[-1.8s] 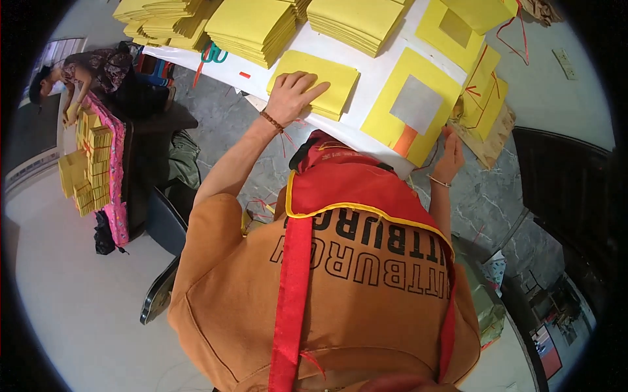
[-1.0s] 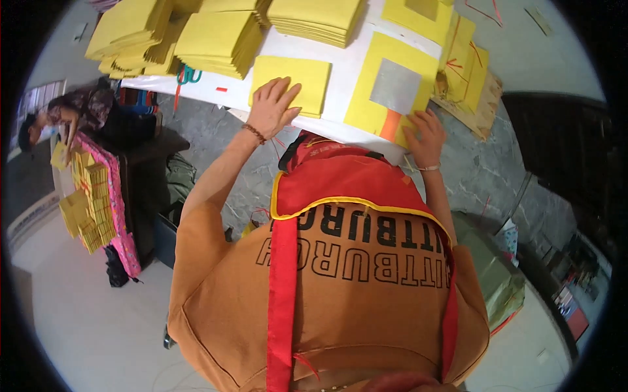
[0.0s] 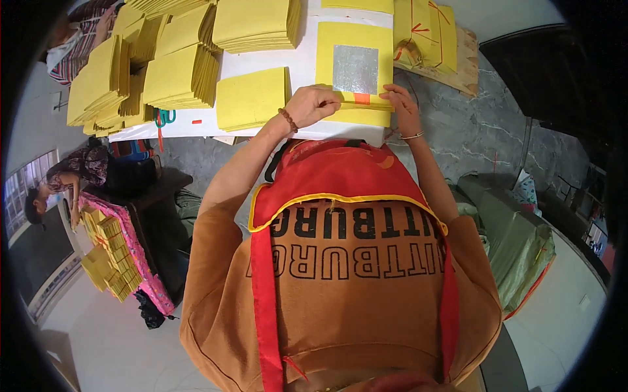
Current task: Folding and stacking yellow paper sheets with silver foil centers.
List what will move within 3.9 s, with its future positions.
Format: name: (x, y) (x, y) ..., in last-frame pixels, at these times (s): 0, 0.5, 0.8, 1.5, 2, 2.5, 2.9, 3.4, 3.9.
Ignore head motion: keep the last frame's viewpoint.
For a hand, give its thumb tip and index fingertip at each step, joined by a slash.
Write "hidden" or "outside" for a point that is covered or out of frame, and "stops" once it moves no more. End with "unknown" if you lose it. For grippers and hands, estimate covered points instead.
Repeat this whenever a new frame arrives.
yellow paper sheet with silver foil: (355, 69) (356, 69) (356, 69) (357, 90) (355, 86) (357, 85) (354, 84) (356, 79) (246, 96)
left hand: (337, 106)/(335, 104) (336, 100)/(337, 101) (338, 105)/(340, 98) (326, 108)/(340, 103) (329, 89)/(324, 88) (344, 91)/(337, 62) (365, 119)/(370, 87) (369, 97)/(374, 76) (247, 108)/(257, 85)
right hand: (391, 97)/(381, 96) (399, 95)/(383, 94) (382, 104)/(382, 96) (384, 122)/(379, 107) (380, 94)/(387, 77) (380, 95)/(387, 79) (367, 113)/(377, 89) (416, 88)/(406, 80) (411, 89)/(403, 84)

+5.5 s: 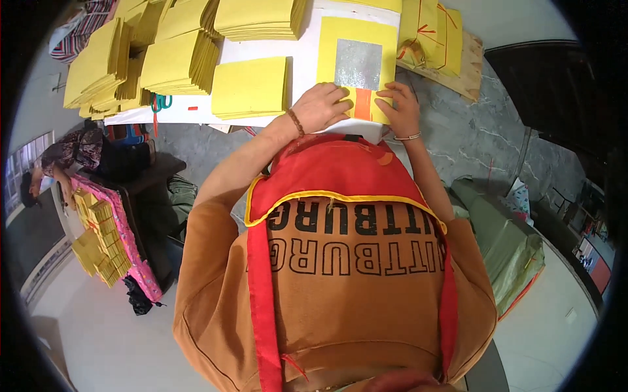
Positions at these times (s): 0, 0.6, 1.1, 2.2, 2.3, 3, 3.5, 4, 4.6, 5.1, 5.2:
yellow paper sheet with silver foil: (358, 67) (358, 65) (359, 74) (363, 69) (362, 69) (361, 73) (358, 72) (294, 64) (240, 83) (251, 85) (247, 83)
left hand: (345, 115)/(347, 104) (345, 104)/(344, 103) (340, 100)/(348, 79) (332, 67)/(322, 71) (332, 69)/(323, 70) (365, 87)/(368, 65) (359, 98)/(366, 74) (321, 80)/(335, 53) (246, 101)/(253, 79) (254, 112)/(262, 85) (254, 114)/(261, 85)
right hand: (378, 101)/(379, 95) (386, 92)/(381, 92) (384, 98)/(382, 90) (381, 88)/(393, 70) (382, 89)/(393, 70) (380, 91)/(389, 73) (362, 110)/(372, 86) (414, 90)/(411, 82) (402, 93)/(399, 85) (395, 94)/(398, 83) (387, 97)/(391, 82)

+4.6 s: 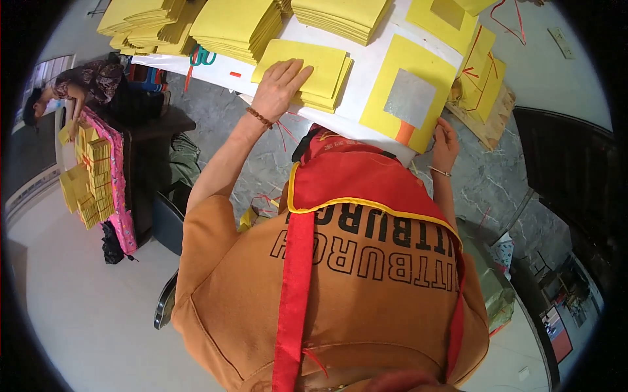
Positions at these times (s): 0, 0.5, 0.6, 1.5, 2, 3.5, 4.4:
left hand: (295, 86)/(310, 67) (296, 99)/(315, 76) (296, 100)/(314, 75) (390, 123)/(390, 119) (388, 119)/(387, 117) (388, 96)/(382, 92) (390, 84)/(383, 58)
right hand: (439, 128)/(438, 119) (433, 127)/(439, 118) (425, 127)/(433, 116) (420, 121)/(425, 113) (428, 117)/(427, 110) (436, 120)/(442, 108) (428, 111)/(441, 100)

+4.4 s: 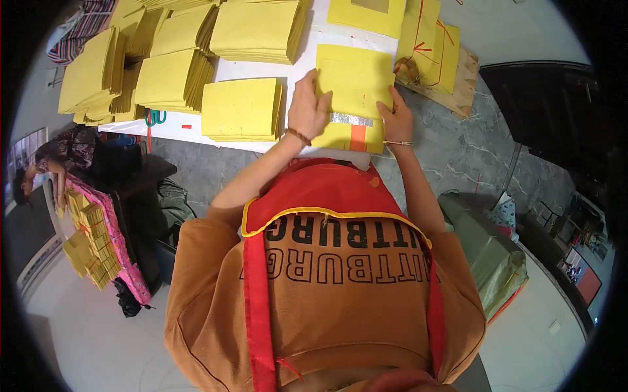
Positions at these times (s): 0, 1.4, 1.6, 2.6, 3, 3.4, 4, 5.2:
yellow paper sheet with silver foil: (355, 92) (355, 89) (355, 87) (247, 109) (238, 106) stops
left hand: (327, 94)/(313, 70) (355, 107)/(364, 92) (350, 105)/(360, 84) (249, 131)/(252, 110) (270, 123)/(271, 111) (331, 143)/(336, 132) (331, 119)/(329, 121) (329, 126)/(335, 120)
right hand: (379, 105)/(389, 90) (382, 121)/(394, 99) (378, 121)/(397, 98) (378, 128)/(385, 110) (374, 125)/(381, 108) (372, 123)/(375, 111) (393, 110)/(377, 110) (373, 130)/(373, 113)

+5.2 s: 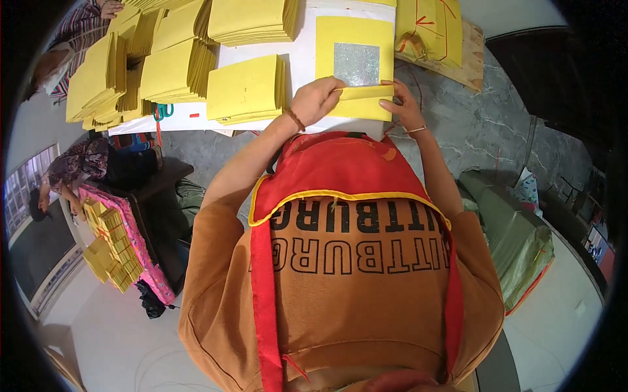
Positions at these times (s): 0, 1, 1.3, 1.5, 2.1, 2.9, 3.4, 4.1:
left hand: (338, 98)/(343, 92) (347, 110)/(361, 99) (347, 117)/(360, 99) (346, 114)/(357, 100) (344, 113)/(350, 102) (344, 106)/(347, 103) stops
right hand: (384, 100)/(381, 83) (385, 95)/(381, 82) (384, 92)/(382, 82) (386, 90)/(384, 82) (384, 91)/(383, 81) (384, 90)/(385, 81) (387, 88)/(384, 81) (387, 100)/(394, 79)

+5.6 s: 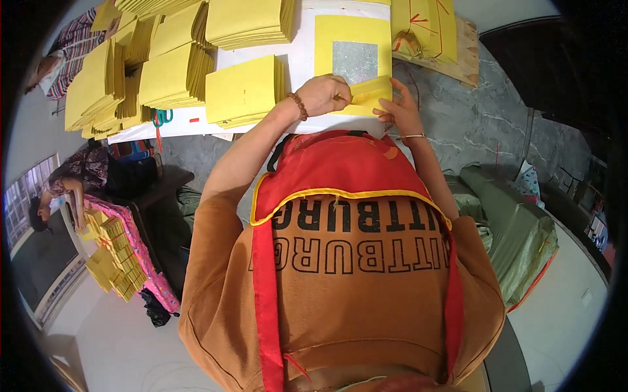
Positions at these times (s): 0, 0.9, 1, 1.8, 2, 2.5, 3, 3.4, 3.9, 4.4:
yellow paper sheet with silver foil: (354, 63) (355, 61) (355, 61) (354, 61) (354, 62) (354, 63) (354, 63) (354, 61) (356, 63) (362, 80)
left hand: (343, 103)/(344, 101) (355, 108)/(353, 95) (354, 107)/(353, 95) (351, 105)/(353, 98) (351, 104)/(354, 97) (348, 101)/(350, 98) (350, 105)/(351, 100) (341, 89)/(343, 83) (335, 72)/(332, 52) (336, 105)/(342, 95)
right hand: (382, 95)/(390, 80) (379, 91)/(389, 78) (379, 92)/(389, 79) (381, 88)/(386, 79) (381, 88)/(386, 79) (382, 89)/(389, 81) (370, 94)/(382, 67) (374, 88)/(379, 72) (381, 79)/(380, 69) (388, 103)/(385, 93)

